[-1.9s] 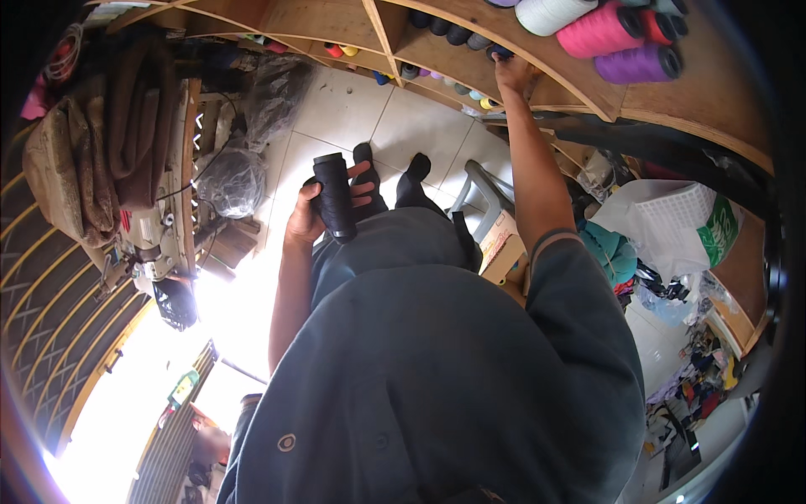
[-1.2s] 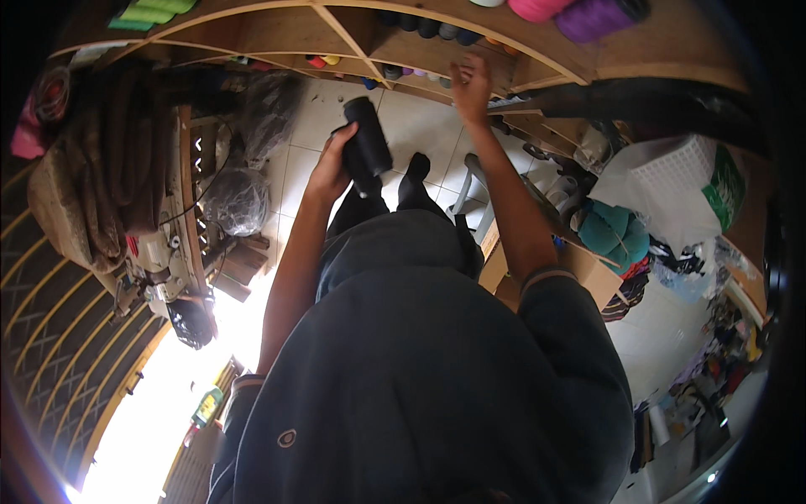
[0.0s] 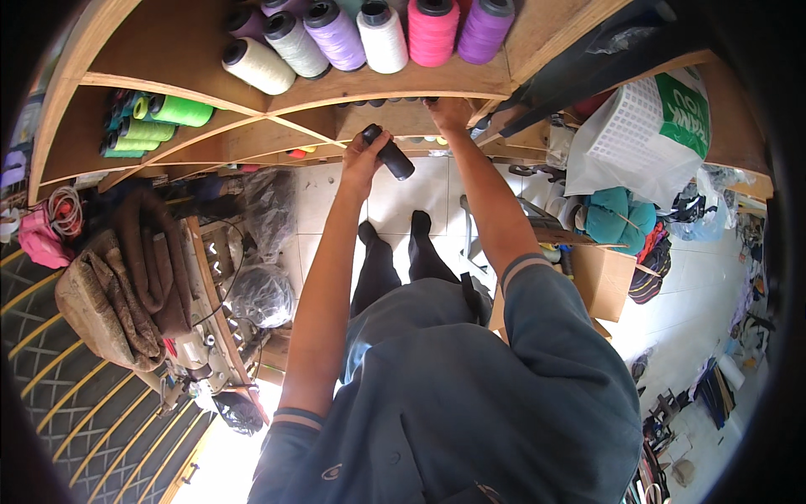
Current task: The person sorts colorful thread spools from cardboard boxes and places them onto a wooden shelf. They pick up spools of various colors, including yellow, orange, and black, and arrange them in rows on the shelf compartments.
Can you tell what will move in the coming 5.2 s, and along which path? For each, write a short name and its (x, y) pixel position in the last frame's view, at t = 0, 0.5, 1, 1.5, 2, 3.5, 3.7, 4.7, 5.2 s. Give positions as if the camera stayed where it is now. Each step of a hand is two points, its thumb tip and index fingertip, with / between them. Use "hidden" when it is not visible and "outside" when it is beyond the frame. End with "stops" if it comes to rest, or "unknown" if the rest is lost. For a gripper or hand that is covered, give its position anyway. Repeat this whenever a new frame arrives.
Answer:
black thread spool: (389, 152) (384, 155) (414, 153) (447, 105) (449, 102) hidden hidden hidden hidden
left hand: (385, 135)/(382, 130) (379, 141)/(374, 137) (418, 150)/(405, 132) (388, 199)/(385, 188) (360, 229)/(359, 221) (360, 273)/(360, 267) (405, 279)/(406, 274) (518, 364)/(515, 345) (510, 369)/(508, 351)
right hand: (422, 99)/(439, 85) (419, 89)/(434, 72) (411, 164)/(418, 146) (440, 101)/(455, 90) (445, 98)/(455, 88) (491, 371)/(492, 362) (509, 377)/(510, 369) (517, 362)/(530, 361) (516, 381)/(519, 371)

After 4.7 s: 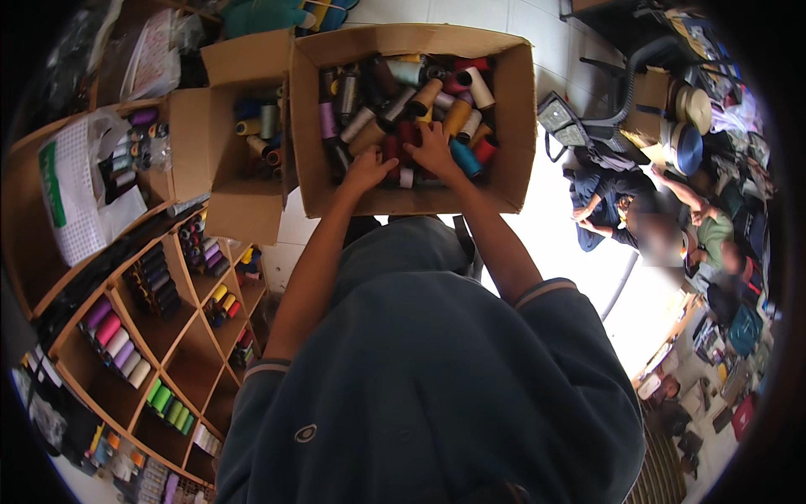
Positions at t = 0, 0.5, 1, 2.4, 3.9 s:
teal thread spool: (465, 157) (465, 157) hidden (472, 169) (318, 162)
left hand: (395, 155)/(380, 151) (412, 161)/(400, 152) (383, 164)/(365, 142) (372, 165)/(356, 146) (287, 218)/(274, 205)
right hand: (407, 148)/(417, 123) (429, 155)/(423, 145) (430, 147)/(419, 127) (420, 173)/(434, 144) (318, 171)/(324, 139)

